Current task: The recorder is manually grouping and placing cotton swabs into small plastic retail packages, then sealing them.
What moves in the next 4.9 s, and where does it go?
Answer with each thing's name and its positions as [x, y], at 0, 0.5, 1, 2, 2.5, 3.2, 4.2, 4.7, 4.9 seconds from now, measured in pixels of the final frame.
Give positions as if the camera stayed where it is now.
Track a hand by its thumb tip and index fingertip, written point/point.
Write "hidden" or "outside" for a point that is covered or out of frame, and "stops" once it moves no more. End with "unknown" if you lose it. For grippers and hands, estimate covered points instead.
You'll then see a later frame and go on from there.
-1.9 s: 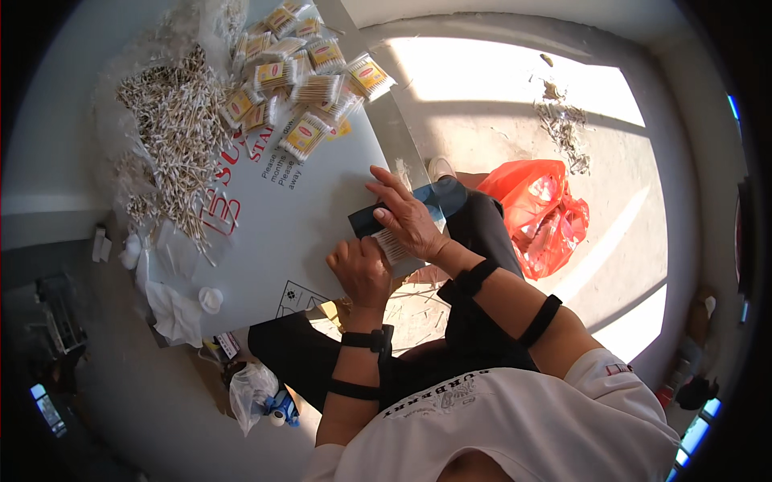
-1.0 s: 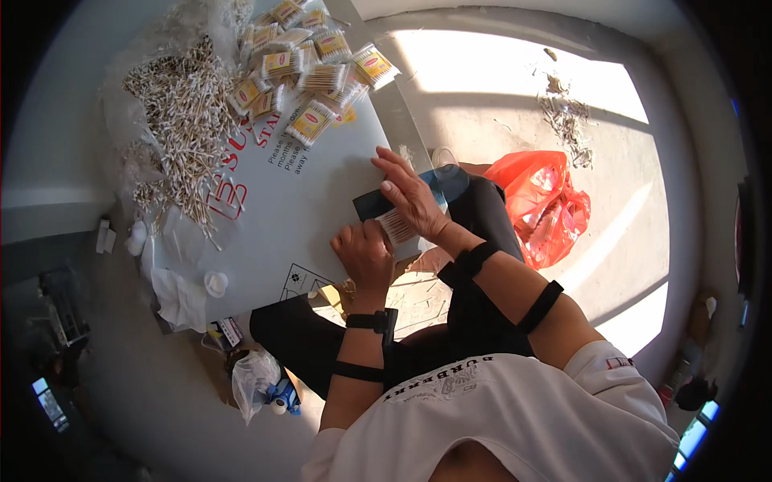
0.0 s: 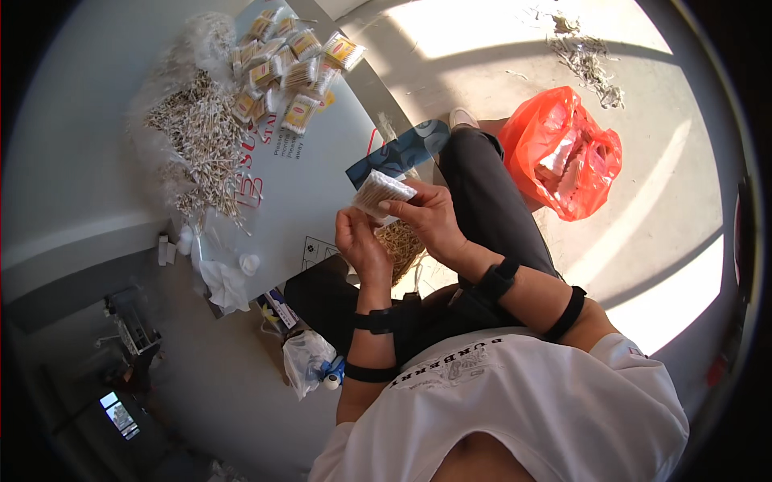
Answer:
clear cotton swab packet with yellow label: [381, 196] [383, 201] [381, 206] [377, 196] [379, 196] [374, 183] [382, 175] [369, 181] [371, 181]
left hand: [350, 208]/[361, 214] [396, 211]/[378, 184] [399, 215]/[387, 196] [377, 201]/[371, 185] [383, 200]/[376, 185] [353, 187]/[346, 176] [402, 184]/[361, 162] [345, 203]/[342, 204] [355, 197]/[349, 201]
right hand: [385, 203]/[383, 197] [391, 213]/[381, 193] [389, 215]/[382, 195] [395, 191]/[382, 184] [397, 185]/[387, 184] [408, 183]/[401, 189] [409, 187]/[408, 195] [396, 190]/[390, 172] [386, 187]/[373, 165]

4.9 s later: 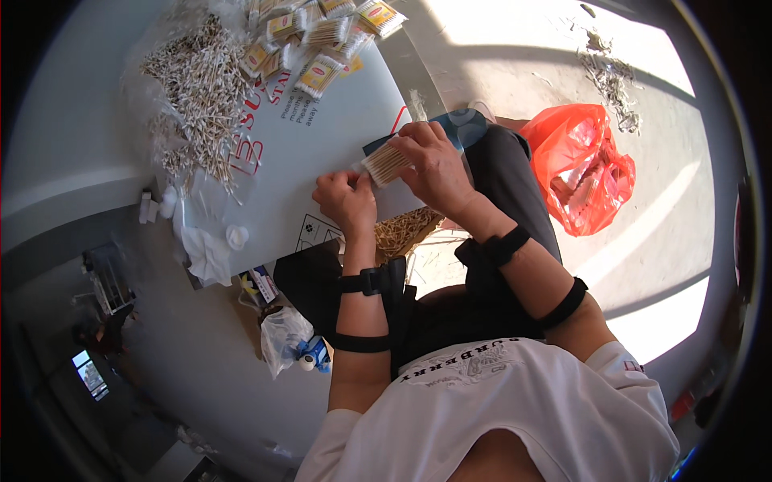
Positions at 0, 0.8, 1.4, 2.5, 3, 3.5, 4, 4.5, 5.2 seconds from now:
left hand: [363, 176]/[356, 180] [370, 170]/[361, 159] [398, 165]/[390, 154] [379, 172]/[392, 157] [381, 165]/[377, 158] [386, 163]/[379, 151] [393, 169]/[386, 154] [391, 169]/[384, 159] [380, 164]/[377, 164]
right hand: [404, 172]/[394, 145] [385, 184]/[380, 171] [403, 171]/[396, 152] [413, 159]/[400, 158] [410, 156]/[402, 150] [409, 151]/[405, 150] [410, 151]/[404, 149] [401, 149]/[394, 150] [399, 149]/[390, 143]

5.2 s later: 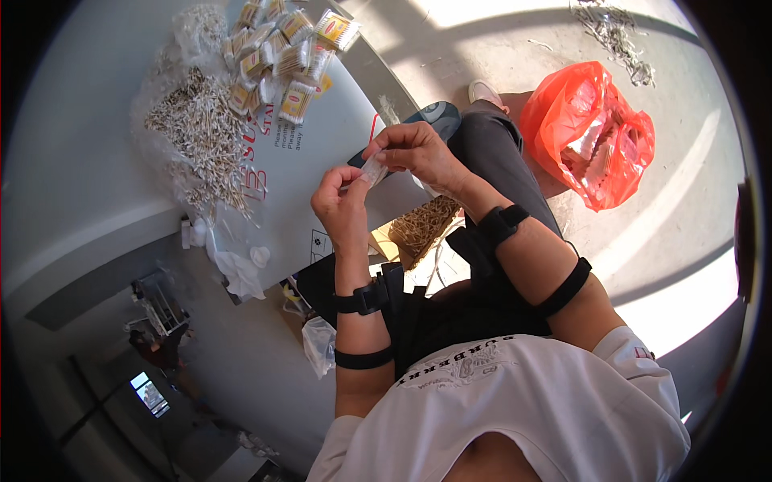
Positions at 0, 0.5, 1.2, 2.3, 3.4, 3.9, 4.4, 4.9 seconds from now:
clear cotton swab packet with yellow label: [373, 171] [365, 162] [365, 151] [376, 165] [364, 168] [371, 172] [380, 170] [373, 184]
left hand: [363, 176]/[361, 176] [353, 169]/[352, 172] [344, 173]/[346, 178] [373, 171]/[373, 180] [361, 171]/[356, 179] [341, 183]/[328, 180] [407, 193]/[368, 159] [371, 201]/[366, 173]
right hand: [377, 159]/[367, 155] [373, 155]/[366, 136] [376, 147]/[371, 144] [376, 165]/[386, 172] [364, 168]/[367, 178] [418, 104]/[415, 113] [440, 85]/[435, 91] [437, 46]/[432, 49]

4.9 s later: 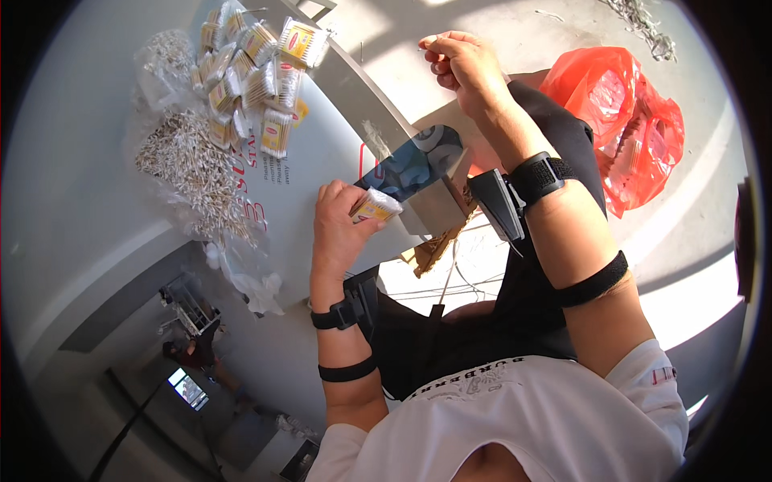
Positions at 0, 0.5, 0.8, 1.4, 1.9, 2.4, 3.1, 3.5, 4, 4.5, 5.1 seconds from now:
clear cotton swab packet with yellow label: [375, 207] [340, 203] [337, 180] [336, 158] [345, 160] [340, 145] [340, 145] [340, 145] [340, 145] [338, 144] [323, 132]
clear cotton swab packet with yellow label: [303, 43] [303, 43] [303, 43] [303, 43] [303, 43] [307, 43] [295, 32] [300, 31] [284, 17] stops
left hand: [374, 228]/[365, 200] [362, 198]/[332, 190] [360, 176]/[328, 171] [343, 166]/[322, 152] [352, 169]/[336, 145] [315, 68]/[287, 29] [297, 59]/[293, 36] [308, 59]/[302, 24] [280, 50]/[262, 20] [336, 167]/[309, 152] [342, 155]/[317, 144]
right hand: [430, 42]/[424, 46] [419, 43]/[414, 47] [370, 145]/[346, 123] [363, 153]/[333, 146] [365, 149]/[356, 141] [376, 84]/[378, 92] [377, 80]/[382, 90] [376, 78]/[384, 92] [378, 77]/[383, 89] [394, 60]/[392, 66] [346, 152]/[330, 133]

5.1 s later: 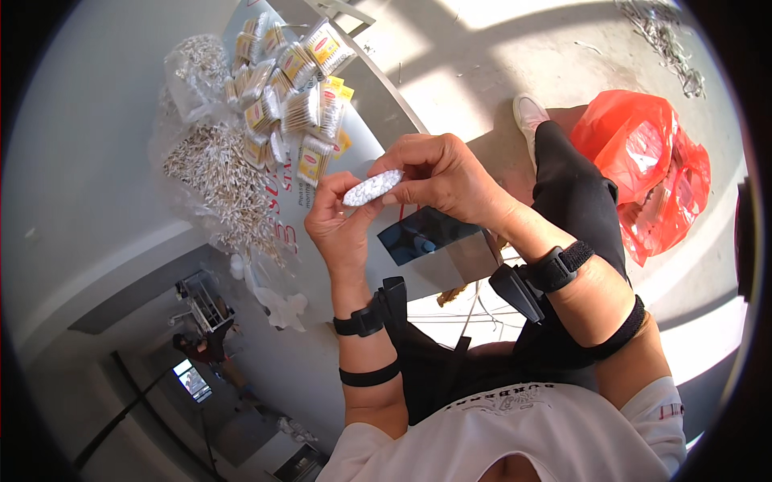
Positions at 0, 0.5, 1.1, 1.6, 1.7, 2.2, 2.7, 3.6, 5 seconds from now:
right hand: [389, 198]/[373, 178] [392, 191]/[381, 172] [392, 191]/[381, 172] [392, 184]/[383, 167] [392, 184]/[383, 167] [393, 185]/[383, 166] [393, 185]/[381, 165] [397, 186]/[387, 172] [404, 174]/[403, 181]

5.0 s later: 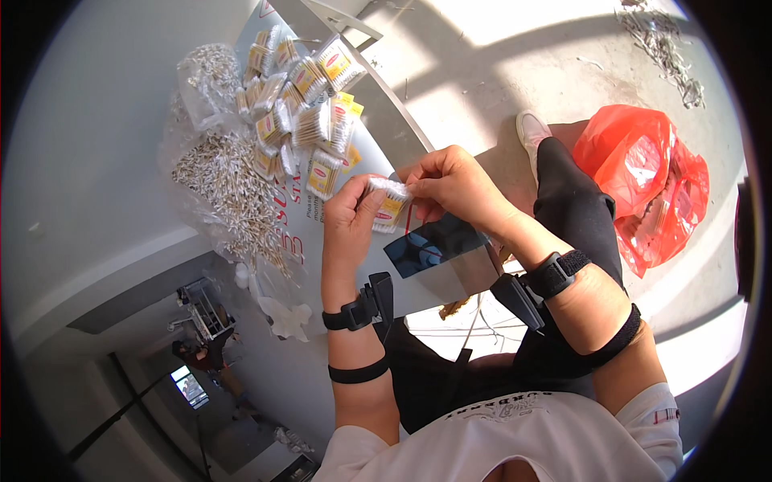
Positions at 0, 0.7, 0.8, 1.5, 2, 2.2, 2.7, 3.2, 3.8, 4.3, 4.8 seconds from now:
clear cotton swab packet with yellow label: [386, 204] [389, 187] [388, 188] [390, 185] [353, 191] [365, 187] [398, 178] [401, 175] [406, 173] [407, 175] [397, 173]
left hand: [382, 194]/[378, 182] [423, 210]/[372, 181] [425, 211]/[373, 181] [422, 211]/[377, 180] [350, 197]/[346, 181] [363, 195]/[367, 178] [390, 191]/[387, 166] [379, 208]/[367, 172] [383, 205]/[368, 174] [384, 206]/[371, 183] [377, 185]/[364, 161]
right hand: [410, 189]/[410, 196] [441, 130]/[438, 137] [440, 131]/[438, 138] [447, 126]/[445, 138] [435, 136]/[436, 146] [420, 151]/[424, 158] [405, 170]/[409, 171] [409, 155]/[397, 134] [411, 149]/[400, 132] [410, 151]/[398, 135] [406, 168]/[396, 142]

